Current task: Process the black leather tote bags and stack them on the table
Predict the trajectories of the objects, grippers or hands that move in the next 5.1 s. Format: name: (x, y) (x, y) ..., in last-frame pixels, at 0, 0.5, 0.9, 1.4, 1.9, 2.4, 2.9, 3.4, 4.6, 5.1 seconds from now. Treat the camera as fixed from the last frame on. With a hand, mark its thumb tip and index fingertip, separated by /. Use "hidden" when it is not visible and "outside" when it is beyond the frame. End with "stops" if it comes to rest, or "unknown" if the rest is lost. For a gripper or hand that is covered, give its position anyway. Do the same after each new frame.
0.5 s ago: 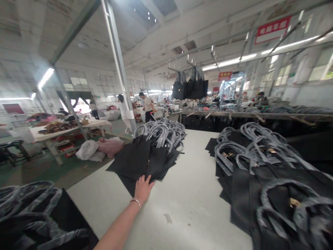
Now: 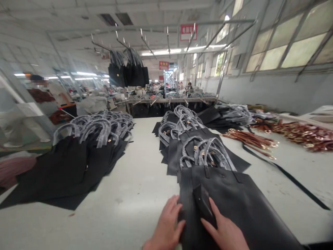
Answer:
black handheld hot-air nozzle with hose: (204, 205) (240, 245) outside outside outside outside (275, 248) outside (242, 234) (231, 223)
black leather tote panel with gold clasp: (229, 212) (225, 221) (236, 225) (235, 229) outside outside outside outside outside outside
left hand: (180, 222)/(181, 205) (203, 211)/(194, 201) (203, 212)/(197, 208) (202, 216)/(198, 215) (191, 220)/(188, 217) outside (204, 223)/(203, 207) (199, 222)/(199, 207) (190, 220)/(189, 204) (189, 221)/(188, 204)

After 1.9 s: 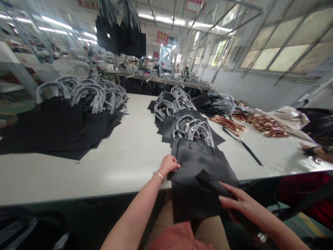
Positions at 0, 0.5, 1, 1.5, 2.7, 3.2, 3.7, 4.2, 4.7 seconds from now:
black handheld hot-air nozzle with hose: (219, 191) (233, 184) (229, 175) (247, 175) (213, 168) (207, 164) (195, 161) (186, 161) (182, 159)
black leather tote panel with gold clasp: (200, 181) (197, 189) (201, 185) (201, 185) (198, 183) (194, 182) (195, 185) (195, 184) (194, 181)
left hand: (179, 168)/(177, 166) (166, 190)/(165, 192) (188, 168)/(189, 160) (185, 167)/(186, 160) (179, 166)/(179, 157) (178, 167)/(178, 157) (178, 171)/(183, 171) (181, 179)/(186, 176) (182, 178)/(185, 176)
right hand: (218, 195)/(213, 182) (228, 176)/(228, 177) (224, 167)/(225, 172) (239, 165)/(240, 170) (207, 165)/(206, 168) (204, 161)/(202, 163) (191, 161)/(190, 163) (179, 160)/(181, 163) (176, 157)/(180, 161)

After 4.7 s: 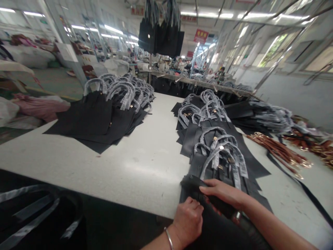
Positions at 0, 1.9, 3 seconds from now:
black handheld hot-air nozzle with hose: (206, 193) (257, 223) outside
black leather tote panel with gold clasp: (216, 226) (221, 210) outside
left hand: (199, 215)/(203, 214) (206, 183)/(213, 183) (214, 215)/(212, 212)
right hand: (197, 188)/(201, 193) (265, 239)/(251, 215) outside/(242, 232)

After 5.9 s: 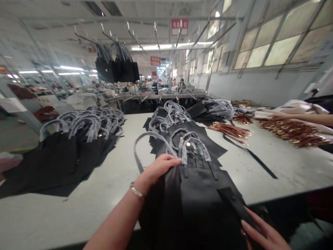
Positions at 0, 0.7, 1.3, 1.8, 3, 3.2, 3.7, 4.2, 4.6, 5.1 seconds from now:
black handheld hot-air nozzle with hose: (237, 210) (210, 199) (206, 183) (185, 184) (200, 184) (202, 189) (197, 181) (195, 185) (228, 194) (252, 217)
black leather tote panel with gold clasp: (161, 208) (186, 215) (186, 217) (186, 217) (182, 211) (183, 208) (179, 200) (183, 207) (185, 216) (188, 221)
left hand: (182, 160)/(180, 167) (189, 205)/(190, 195) (188, 208)/(189, 200) (185, 215)/(186, 209) (170, 182)/(168, 180) (166, 167)/(166, 168) (174, 165)/(175, 162) (179, 176)/(178, 170) (180, 207)/(185, 211) (169, 194)/(159, 181)
right hand: (240, 217)/(239, 204) (203, 192)/(201, 190) (198, 179)/(199, 172) (179, 180)/(181, 175) (195, 187)/(200, 177) (198, 195)/(202, 183) (197, 187)/(198, 175) (196, 194)/(195, 176) (227, 197)/(226, 187) (243, 212)/(242, 202)

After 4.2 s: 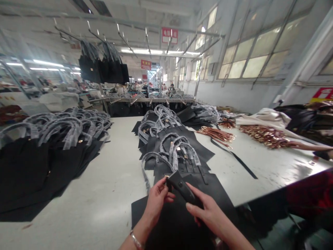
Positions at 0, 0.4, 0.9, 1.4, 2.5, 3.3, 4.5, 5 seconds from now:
black handheld hot-air nozzle with hose: (186, 193) (218, 200) (240, 221) (245, 229) (208, 181) (188, 187) (206, 178) (220, 195)
black leather tote panel with gold clasp: (174, 219) (176, 228) (179, 233) (141, 225) (103, 212) stops
left hand: (170, 184)/(169, 177) (170, 219)/(176, 222) (160, 204)/(149, 190) (130, 185)/(124, 182) (178, 209)/(178, 196) (180, 217)/(179, 202) (170, 220)/(173, 206) (184, 212)/(188, 198)
right hand: (187, 203)/(186, 183) (216, 203)/(215, 192) (232, 218)/(230, 207) (242, 235)/(244, 224) (200, 176)/(200, 177) (179, 183)/(181, 186) (198, 174)/(201, 178) (213, 188)/(215, 192)

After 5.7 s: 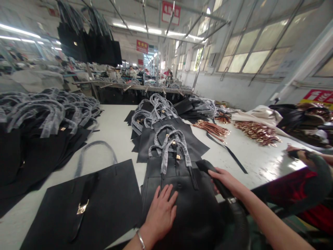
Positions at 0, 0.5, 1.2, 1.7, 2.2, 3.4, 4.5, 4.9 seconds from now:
black handheld hot-air nozzle with hose: (216, 179) (220, 186) (214, 178) (202, 184) (196, 192) (199, 203) (257, 227) (255, 242)
black leather tote panel with gold clasp: (182, 212) (182, 212) (180, 198) (179, 192) (175, 212) (181, 223) (179, 213) (163, 214)
left hand: (175, 207)/(179, 193) (171, 207)/(177, 193) (173, 168)/(171, 165) (169, 159)/(173, 160) (161, 180)/(161, 185) (180, 199)/(179, 198) (162, 184)/(155, 183) (144, 175)/(139, 174)
right hand: (207, 172)/(210, 176) (212, 177)/(213, 180) (209, 177)/(209, 172) (200, 185)/(203, 177) (195, 202)/(193, 185) (198, 214)/(195, 202) (246, 220)/(250, 223) (246, 238)/(243, 229)

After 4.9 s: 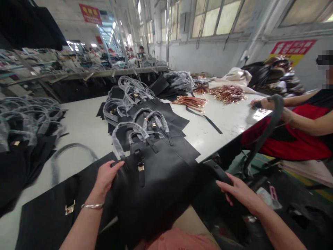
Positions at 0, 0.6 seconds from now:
black handheld hot-air nozzle with hose: (224, 181) (207, 177)
black leather tote panel with gold clasp: (148, 187) (139, 187)
left hand: (125, 162)/(121, 163) (111, 162)/(108, 160)
right hand: (217, 181)/(216, 175) (202, 181)/(199, 169)

